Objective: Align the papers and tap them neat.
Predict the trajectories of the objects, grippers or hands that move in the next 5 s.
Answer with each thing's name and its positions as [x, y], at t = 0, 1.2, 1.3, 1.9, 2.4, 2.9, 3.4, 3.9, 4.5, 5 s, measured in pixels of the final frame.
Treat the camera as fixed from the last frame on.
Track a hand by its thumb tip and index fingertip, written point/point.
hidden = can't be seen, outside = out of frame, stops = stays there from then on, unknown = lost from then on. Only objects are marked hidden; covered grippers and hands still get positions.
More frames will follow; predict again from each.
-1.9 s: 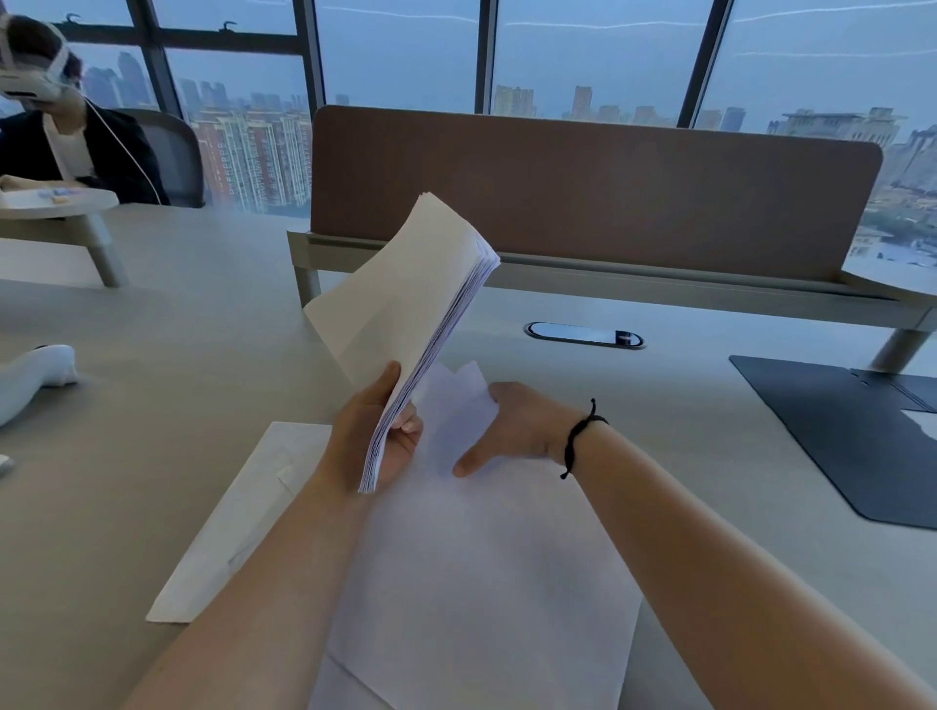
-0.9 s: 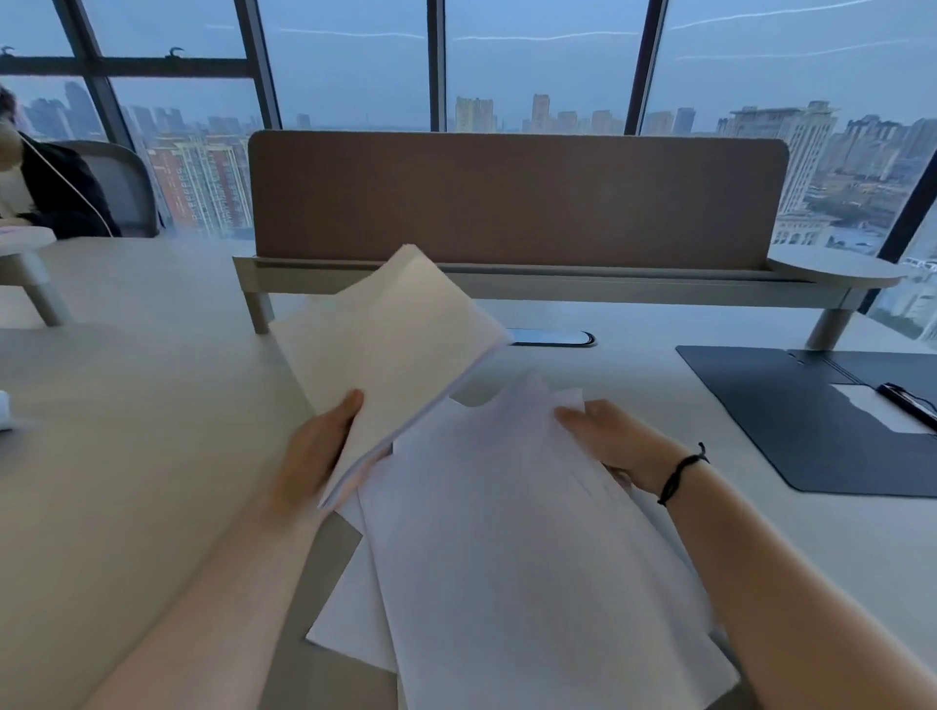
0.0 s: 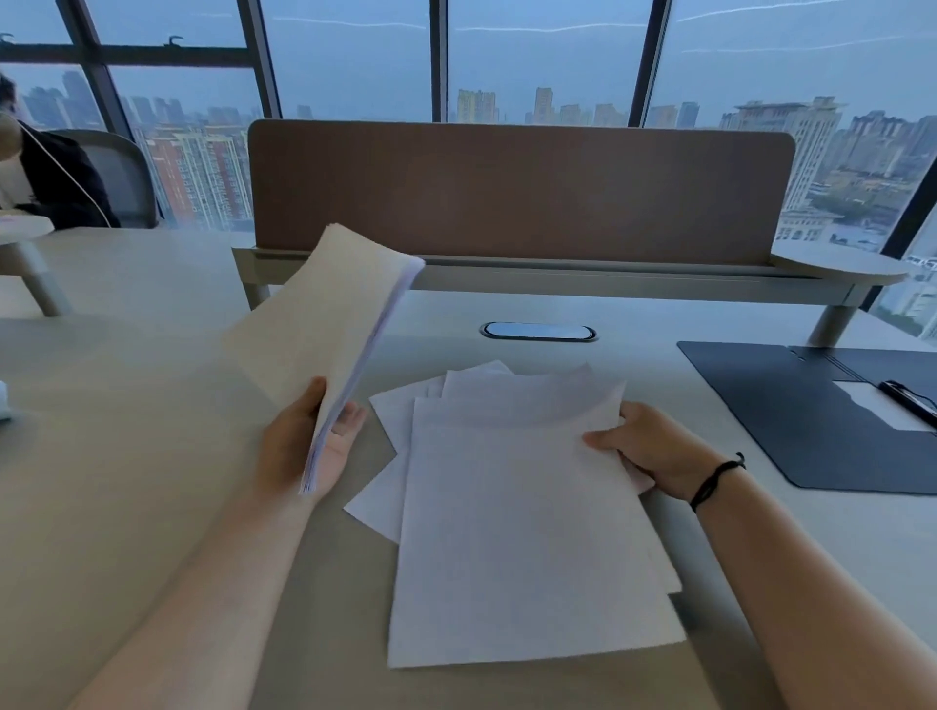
stack of white papers: [329, 329] [496, 390] [492, 364] [538, 322] [550, 392] [558, 408] [561, 342] [550, 382] [545, 362] [548, 319]
left hand: [328, 384]/[341, 392] [426, 381]/[436, 381] [419, 347]/[431, 351] [439, 286]/[422, 240] [483, 318]/[450, 275] [470, 310]/[471, 296] [483, 338]/[484, 341] [485, 375]/[482, 369] [496, 480]/[490, 452] [467, 396]/[471, 378]
right hand: [583, 439]/[576, 427] [671, 286]/[581, 328] [620, 295]/[577, 313] [638, 318]/[633, 295] [700, 325]/[680, 274] [686, 280]/[674, 249] [644, 344]/[627, 347] [629, 400]/[600, 402] [589, 458]/[572, 449] [541, 426]/[524, 419]

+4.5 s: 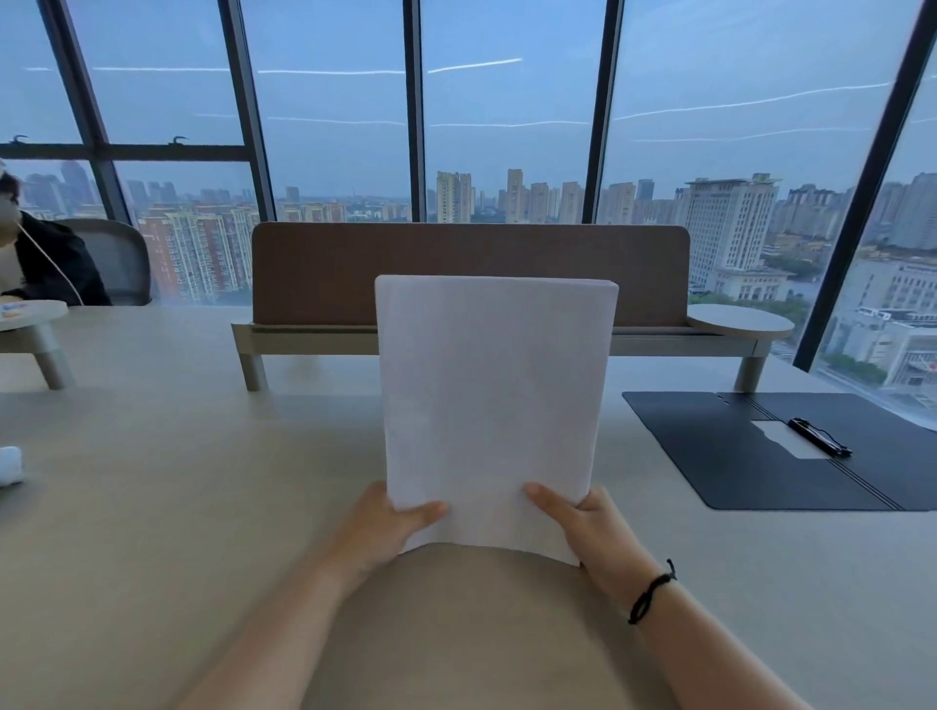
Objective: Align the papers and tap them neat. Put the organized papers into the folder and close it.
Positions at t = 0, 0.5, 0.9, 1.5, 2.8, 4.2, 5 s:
stack of white papers: [492, 410] [490, 376] [461, 379] [483, 451] [474, 451] [702, 475] [786, 466]
black clip folder: [791, 451] [791, 451] [791, 451] [791, 451] [791, 451] [791, 451] [641, 510]
left hand: [454, 508]/[451, 487] [428, 438]/[434, 424] [374, 401]/[371, 387] [398, 439]/[391, 424] [393, 439]/[391, 451] [565, 397]/[598, 425] unknown
right hand: [529, 486]/[517, 481] [488, 460]/[476, 456] [577, 414]/[579, 400] [581, 434]/[573, 419] [558, 437]/[544, 434] [799, 516]/[775, 507] [862, 525]/[847, 510]

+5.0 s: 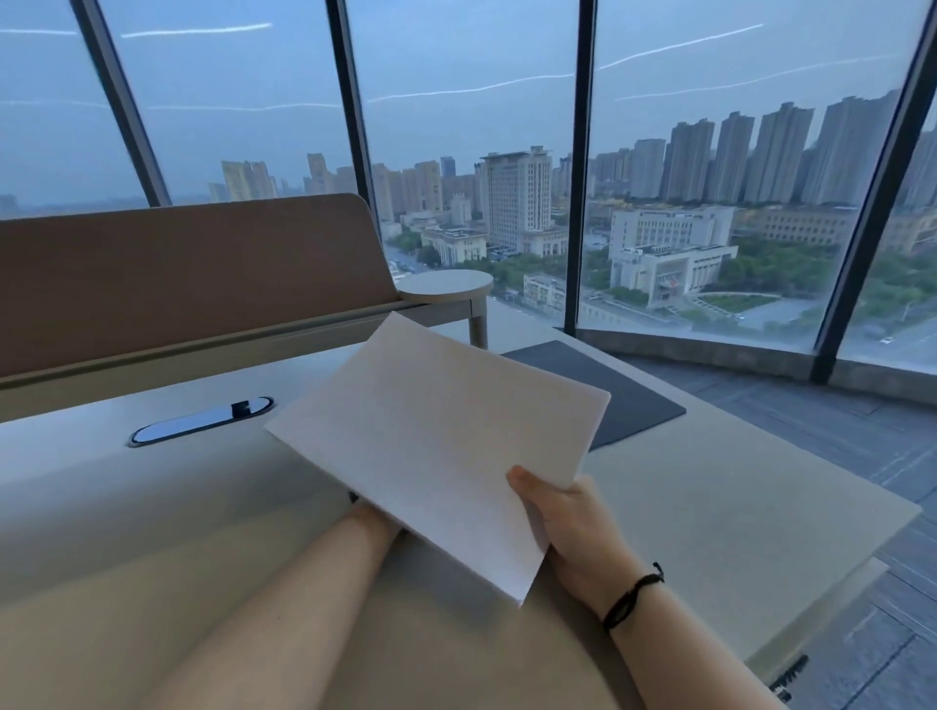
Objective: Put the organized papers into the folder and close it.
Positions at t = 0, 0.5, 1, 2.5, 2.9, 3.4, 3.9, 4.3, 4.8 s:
stack of white papers: [447, 439] [217, 535] outside [34, 649] [129, 543] [99, 604] [97, 607] [125, 608] [124, 618]
black clip folder: [261, 580] [194, 660] outside outside outside outside outside outside outside
right hand: [512, 479]/[502, 466] [312, 564]/[301, 590] [36, 677]/[10, 691] [151, 575]/[140, 592] [223, 513]/[219, 529] [195, 553]/[195, 566] [197, 553]/[191, 569] [217, 551]/[211, 564] [194, 528]/[243, 561]

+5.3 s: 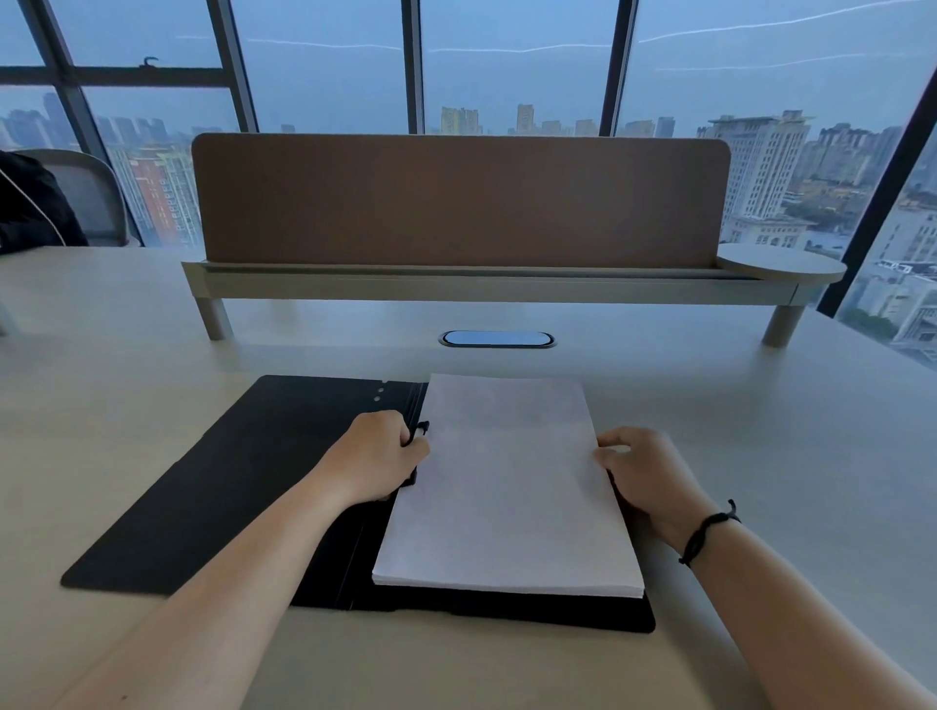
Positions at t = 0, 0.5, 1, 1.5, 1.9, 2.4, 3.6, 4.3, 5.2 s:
black clip folder: [366, 512] [366, 512] [366, 512] [366, 512] [340, 513] [326, 507] [513, 474] [545, 486] [888, 440]
left hand: [418, 437]/[399, 458] [429, 440]/[400, 451] [427, 464]/[419, 473] [336, 485]/[306, 476] [227, 518]/[149, 515] [239, 416]/[193, 374] [481, 461]/[461, 426] [489, 507]/[478, 461] [880, 454]/[828, 428]
right hand: [600, 459]/[583, 455] [593, 454]/[588, 464] [553, 487]/[568, 456] [523, 550]/[519, 537] [524, 554]/[541, 530] [517, 555]/[541, 517] [494, 526]/[504, 487] [508, 523]/[529, 488] [875, 436]/[875, 433]

